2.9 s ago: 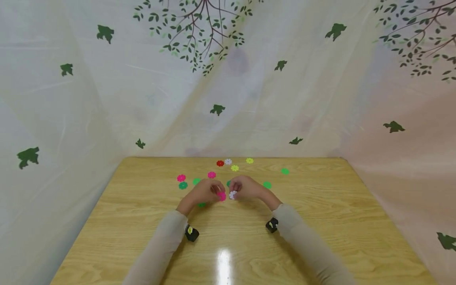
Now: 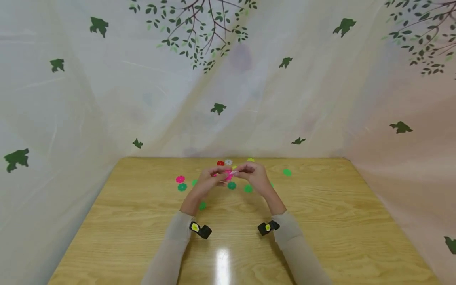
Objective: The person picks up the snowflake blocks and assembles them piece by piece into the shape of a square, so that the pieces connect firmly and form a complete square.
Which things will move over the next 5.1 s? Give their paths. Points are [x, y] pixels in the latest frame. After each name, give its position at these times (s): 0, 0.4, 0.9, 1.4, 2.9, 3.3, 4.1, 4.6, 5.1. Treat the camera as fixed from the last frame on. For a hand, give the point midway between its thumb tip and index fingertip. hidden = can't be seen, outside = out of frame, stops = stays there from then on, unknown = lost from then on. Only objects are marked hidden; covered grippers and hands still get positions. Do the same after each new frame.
pink snowflake block: [229, 175] [222, 174] [222, 173] [222, 174] [223, 171] [223, 173] [223, 175] [226, 184] [220, 183]
light green snowflake block: [248, 189] [248, 189] [248, 188] [246, 179] [235, 170] [236, 171] [236, 175] [234, 172] [226, 169]
right hand: [235, 173] [243, 179] [246, 190] [244, 178] [236, 166] [236, 167] [235, 169] [234, 166] [235, 171]

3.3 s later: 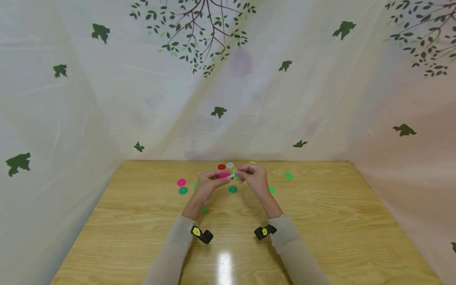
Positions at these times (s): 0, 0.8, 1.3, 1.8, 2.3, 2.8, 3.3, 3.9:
pink snowflake block: [224, 176] [224, 178] [227, 187] [220, 186] [216, 184] [216, 186] stops
light green snowflake block: [237, 174] [236, 178] [234, 175] [226, 173] [223, 172] [224, 174] stops
dark green snowflake block: [233, 189] [233, 189] [233, 189] [233, 189] [233, 189] [233, 189] [233, 181] [233, 173]
right hand: [236, 170] [235, 172] [235, 170] [236, 174] [231, 188] [234, 190] [233, 179] [233, 171]

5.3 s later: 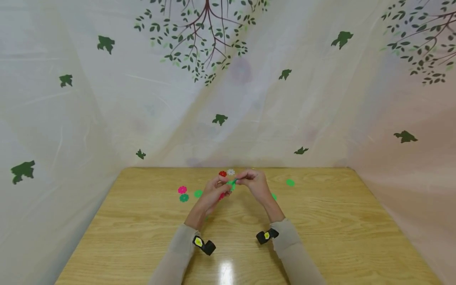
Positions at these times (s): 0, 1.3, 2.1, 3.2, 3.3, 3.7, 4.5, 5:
pink snowflake block: [222, 196] [202, 190] [203, 191] [216, 197] [217, 198] [218, 199] [221, 196] [222, 203]
light green snowflake block: [232, 185] [207, 177] [208, 179] [222, 185] [223, 185] [224, 186] [226, 183] [229, 192]
dark green snowflake block: [234, 181] [208, 171] [210, 170] [228, 183] [229, 183] [231, 183] [231, 180] hidden
light green snowflake block: [204, 217] [204, 217] [214, 216] [237, 178] stops
left hand: [231, 184] [210, 172] [213, 173] [229, 183] [230, 183] [232, 182] [233, 180] [236, 181]
right hand: [236, 179] [206, 211] [214, 216] [238, 176] stops

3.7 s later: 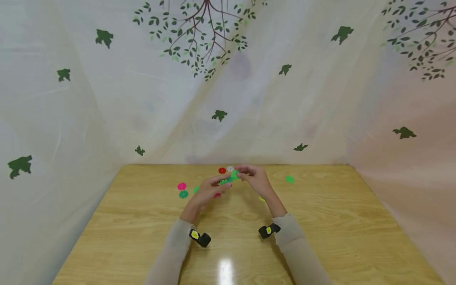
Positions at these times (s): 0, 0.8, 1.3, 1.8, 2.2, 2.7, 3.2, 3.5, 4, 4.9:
pink snowflake block: [217, 196] [221, 192] [221, 199] [221, 202] [220, 202] [225, 203] [227, 203] stops
light green snowflake block: [224, 182] [225, 179] [229, 189] [227, 189] [225, 188] [226, 189] [228, 188] stops
yellow snowflake block: [262, 199] [262, 199] [262, 199] [262, 199] [262, 199] [260, 195] [245, 174] [241, 174] [239, 175] [238, 175]
right hand: [237, 171] [238, 170] [237, 171] [244, 174] [258, 192] [261, 196] [245, 173] [242, 173] [241, 174] [239, 175]

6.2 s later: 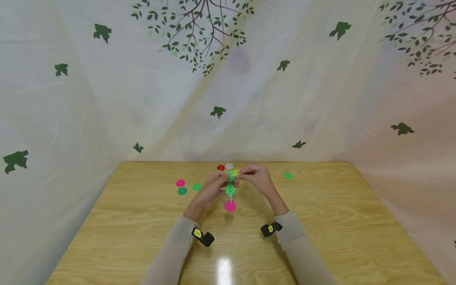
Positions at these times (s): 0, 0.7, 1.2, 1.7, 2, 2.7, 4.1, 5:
pink snowflake block: [230, 207] [233, 209] [225, 205] [224, 205] [224, 204] [223, 202] [222, 200] [232, 210]
white snowflake block: [231, 199] [232, 201] [225, 198] [224, 198] [224, 197] [223, 196] [222, 194] [229, 204]
light green snowflake block: [231, 175] [227, 177] [223, 174] [222, 174] [222, 174] [222, 173] [222, 172] [220, 181]
light green snowflake block: [270, 191] [270, 191] [270, 191] [270, 190] [266, 189] [241, 171] [235, 172] [233, 178]
right hand: [238, 176] [240, 176] [266, 184] [271, 191] [266, 190] [242, 169] [237, 169] [236, 173]

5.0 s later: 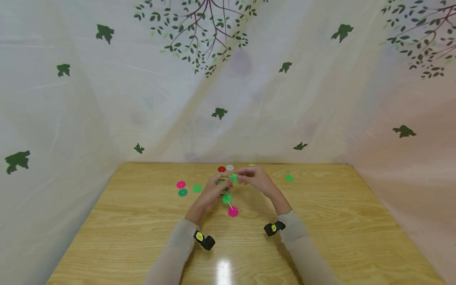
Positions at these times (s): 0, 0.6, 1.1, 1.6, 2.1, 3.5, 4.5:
light green snowflake block: [289, 178] [289, 178] [289, 177] [278, 181] [245, 175] [234, 177] [231, 179]
right hand: [237, 174] [281, 170] [288, 178] [278, 182] [247, 174] [236, 176] [238, 170]

